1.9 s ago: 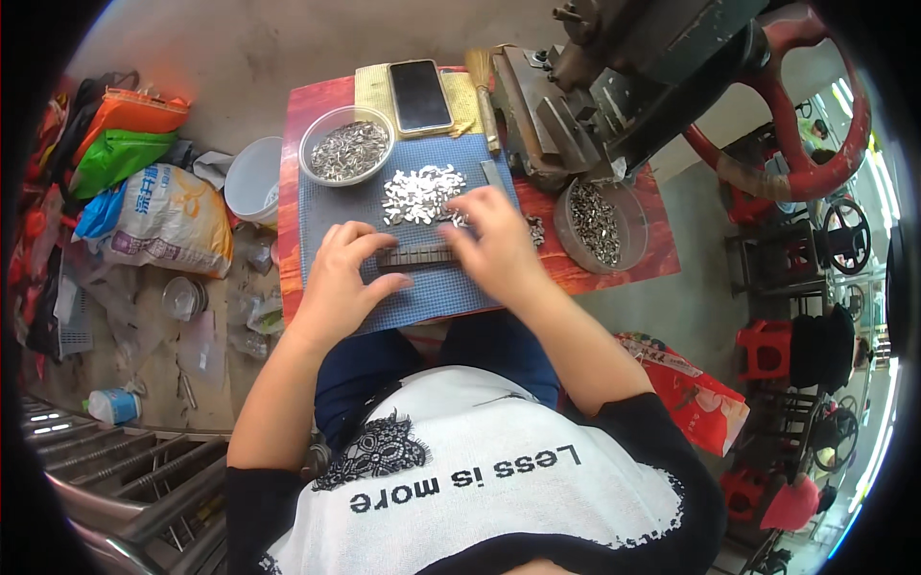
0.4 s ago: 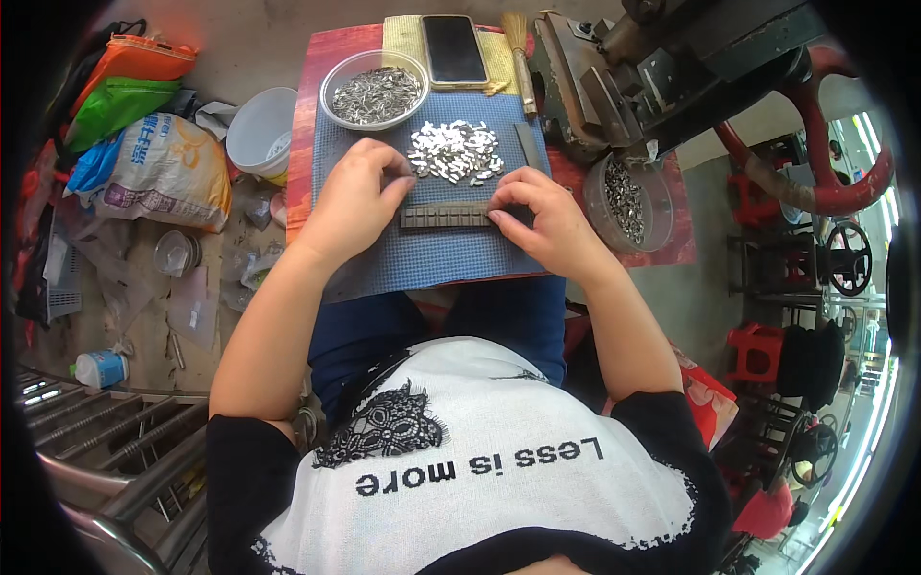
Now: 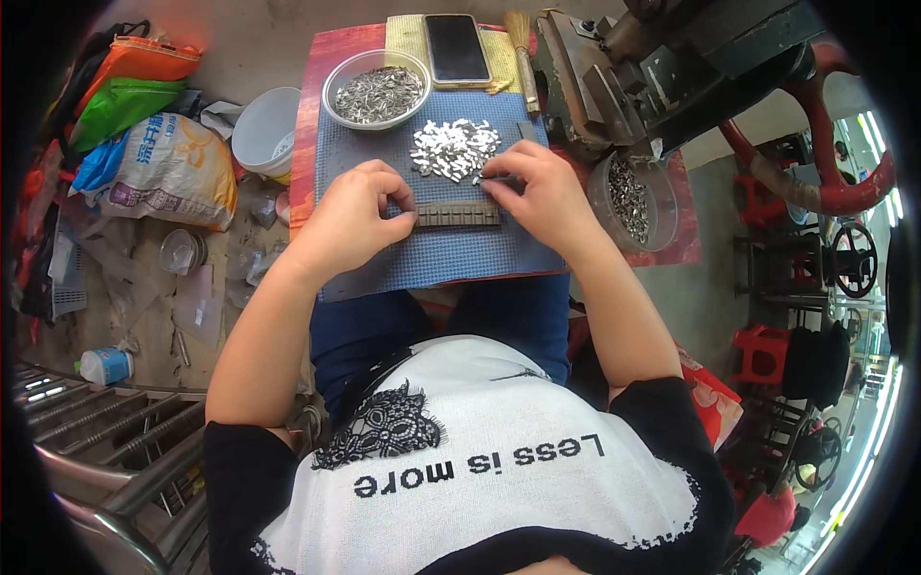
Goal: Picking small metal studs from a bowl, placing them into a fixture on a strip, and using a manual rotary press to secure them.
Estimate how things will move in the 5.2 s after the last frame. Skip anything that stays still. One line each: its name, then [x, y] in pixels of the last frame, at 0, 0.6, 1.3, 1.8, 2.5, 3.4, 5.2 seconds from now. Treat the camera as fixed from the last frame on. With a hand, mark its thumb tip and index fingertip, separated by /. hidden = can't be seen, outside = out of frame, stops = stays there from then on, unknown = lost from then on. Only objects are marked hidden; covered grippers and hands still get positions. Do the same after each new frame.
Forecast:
left hand: [409, 223]/[403, 214] [456, 182]/[461, 171] [420, 216]/[416, 205] [452, 182]/[454, 171] [428, 218]/[424, 208] [431, 187]/[427, 181] [393, 98]/[390, 91]
right hand: [493, 186]/[491, 176] [483, 218]/[487, 212] [491, 178]/[496, 168] [496, 197]/[496, 175] [505, 167]/[508, 159] [464, 218]/[464, 207] [395, 81]/[409, 85]

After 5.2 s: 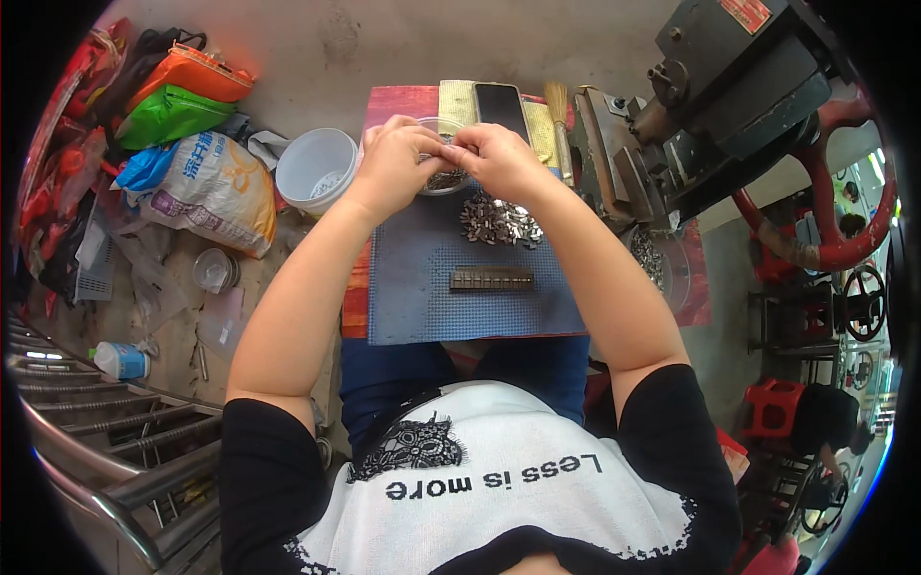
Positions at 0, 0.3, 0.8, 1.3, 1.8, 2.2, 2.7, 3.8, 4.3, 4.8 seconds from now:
dark slotted metal fixture bar: [491, 280] [491, 280] [491, 280] [491, 280] [491, 280] [474, 280] [471, 277] [487, 276] stops
left hand: [445, 164]/[442, 156] [447, 161]/[451, 149] [438, 150]/[442, 139] [436, 145]/[421, 140] [443, 190]/[432, 181] [463, 287]/[442, 269] stops
right hand: [449, 149]/[459, 153] [439, 141]/[451, 139] [434, 131]/[441, 135] [433, 138]/[442, 144] [449, 175]/[460, 181] [461, 266]/[469, 257] [467, 269]/[473, 257] [497, 272]/[505, 261] [500, 270]/[515, 257] [523, 272]/[528, 263]

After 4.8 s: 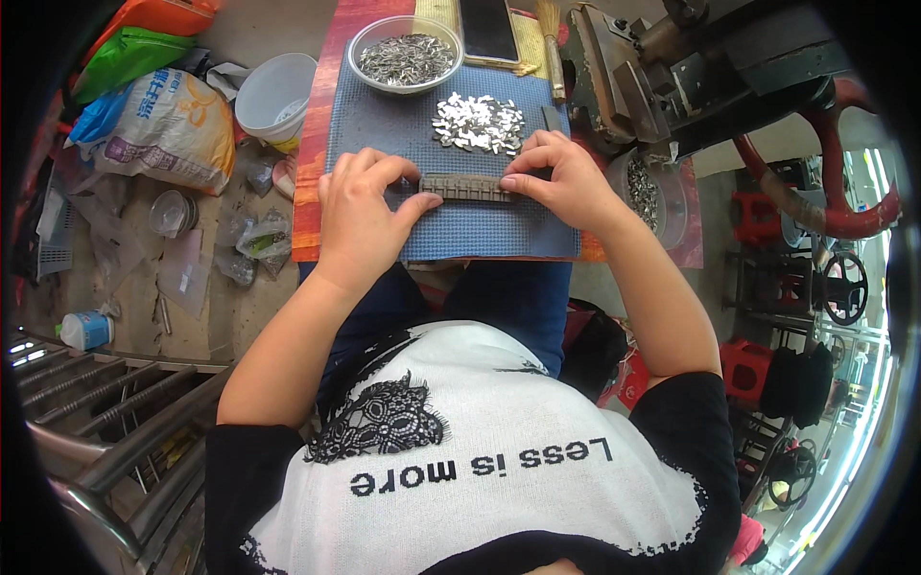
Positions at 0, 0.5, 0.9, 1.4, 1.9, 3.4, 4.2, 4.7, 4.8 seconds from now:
dark slotted metal fixture bar: [466, 188] [466, 189] [466, 189] [471, 191] [473, 192] [632, 107] [634, 107] [646, 109] [646, 109]
flat gray metal cover plate: [553, 121] [553, 121] [553, 121] [530, 132] [512, 142] [660, 94] [661, 101] stops
left hand: [431, 200]/[412, 185] [432, 202]/[414, 185] [431, 201]/[413, 184] [435, 203]/[416, 185] [421, 183]/[413, 174] [640, 154]/[620, 38] [642, 152]/[613, 36] [636, 116]/[605, 9] [634, 109]/[608, 7]
right hand: [505, 187]/[509, 179] [506, 187]/[509, 179] [510, 186]/[517, 178] [489, 60]/[493, 58] [534, 172]/[537, 153] [645, 114]/[655, 115] [769, 171]/[774, 191] [851, 192]/[862, 209] [860, 191]/[865, 198]

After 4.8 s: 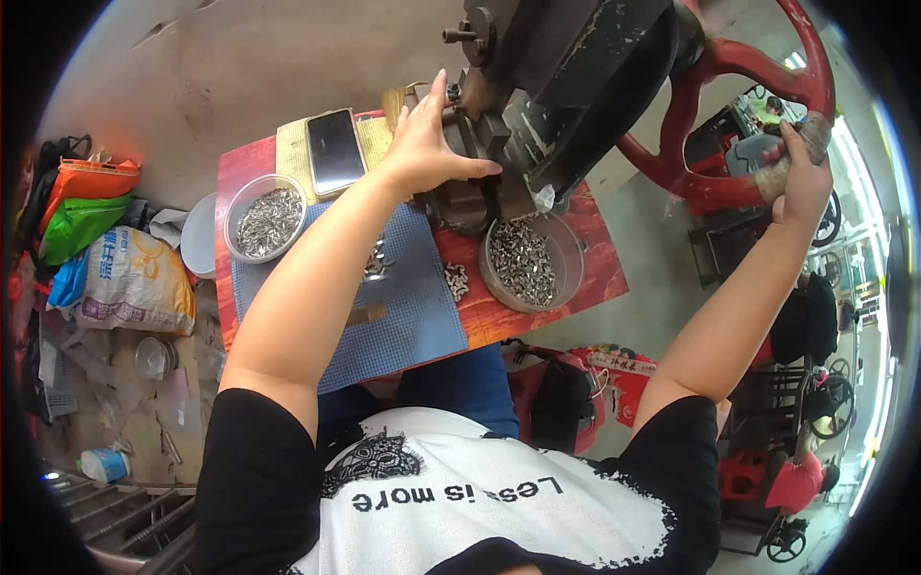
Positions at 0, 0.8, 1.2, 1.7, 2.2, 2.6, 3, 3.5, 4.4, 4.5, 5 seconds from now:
dark slotted metal fixture bar: [505, 164] [490, 181] [547, 237] [550, 229] [413, 289] [358, 325] [363, 324] [363, 324] [347, 330] stops
flat gray metal cover plate: [488, 171] [494, 174] [550, 217] [466, 228] [388, 242] stops
left hand: [490, 172]/[435, 75] [505, 223]/[424, 112] [539, 271]/[542, 136] [436, 279]/[400, 186] [333, 251]/[323, 229] [332, 337]/[322, 317] [337, 288]/[336, 282] [323, 316]/[319, 308] [345, 332]/[332, 314] [345, 320]/[337, 304] [359, 271]/[358, 259]
right hand: [778, 122]/[788, 126] [713, 159]/[724, 162] [581, 211]/[561, 208] [543, 224]/[549, 219] [406, 312]/[405, 282] [372, 274]/[372, 264] [370, 267]/[368, 257] [397, 292]/[397, 282] [396, 270]/[402, 262] [393, 268]/[399, 261] [387, 297]/[389, 286]

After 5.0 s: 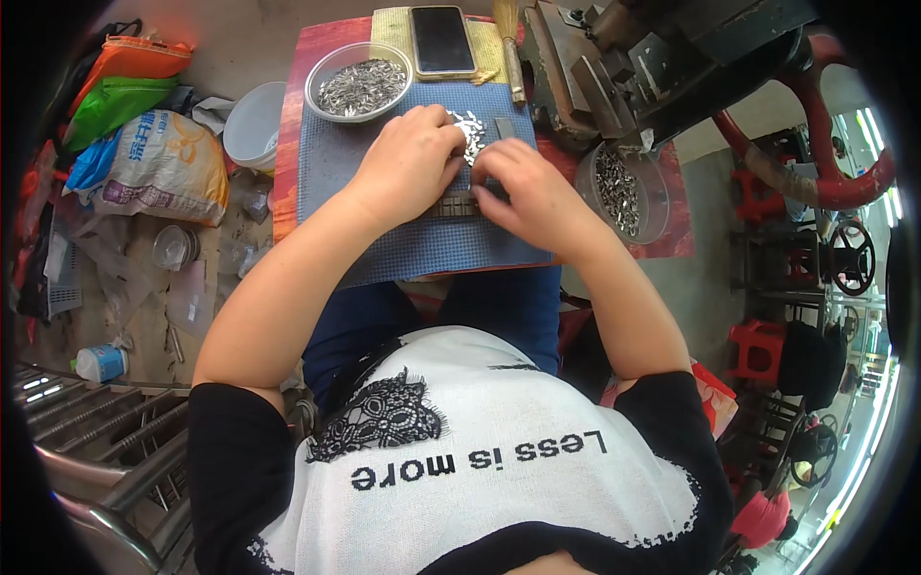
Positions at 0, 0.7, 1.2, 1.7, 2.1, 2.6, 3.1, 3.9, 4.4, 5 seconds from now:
left hand: [451, 158]/[452, 146] [408, 191]/[404, 186] [405, 195]/[403, 188] [402, 161]/[397, 153] [403, 175]/[399, 165] [415, 206]/[412, 194] [424, 183]/[425, 173] [428, 195]/[424, 188] [419, 183]/[416, 175] [407, 181]/[411, 171]
right hand: [478, 190]/[483, 179] [475, 166]/[483, 162] [477, 165]/[480, 157] [460, 209]/[463, 199] [450, 168]/[459, 164] [465, 166]/[467, 162] [468, 170]/[468, 161] [472, 170]/[477, 160] [454, 190]/[455, 181] [452, 207]/[453, 198]

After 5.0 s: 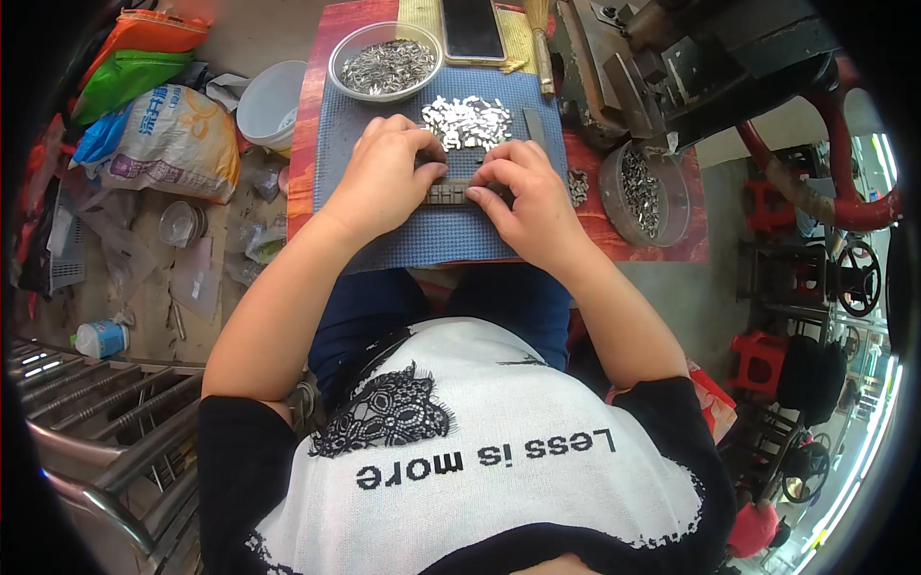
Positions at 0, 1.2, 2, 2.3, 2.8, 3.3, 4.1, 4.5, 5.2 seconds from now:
dark slotted metal fixture bar: [452, 194] [452, 194] [452, 194] [452, 194] [452, 194] [452, 194] [435, 194] [433, 196] [440, 193]
left hand: [429, 166]/[434, 157] [415, 192]/[409, 159] [404, 81]/[402, 67] [409, 78]/[407, 67] [392, 63]/[398, 48] [394, 56]/[385, 52] [418, 197]/[399, 173] [428, 202]/[406, 183] [428, 203]/[408, 186]
right hand: [474, 196]/[477, 187] [481, 161]/[487, 157] [452, 88]/[456, 84] [407, 60]/[420, 64] [387, 49]/[408, 60] [386, 39]/[395, 45] [423, 175]/[436, 174] [419, 182]/[429, 172] [438, 184]/[448, 176]

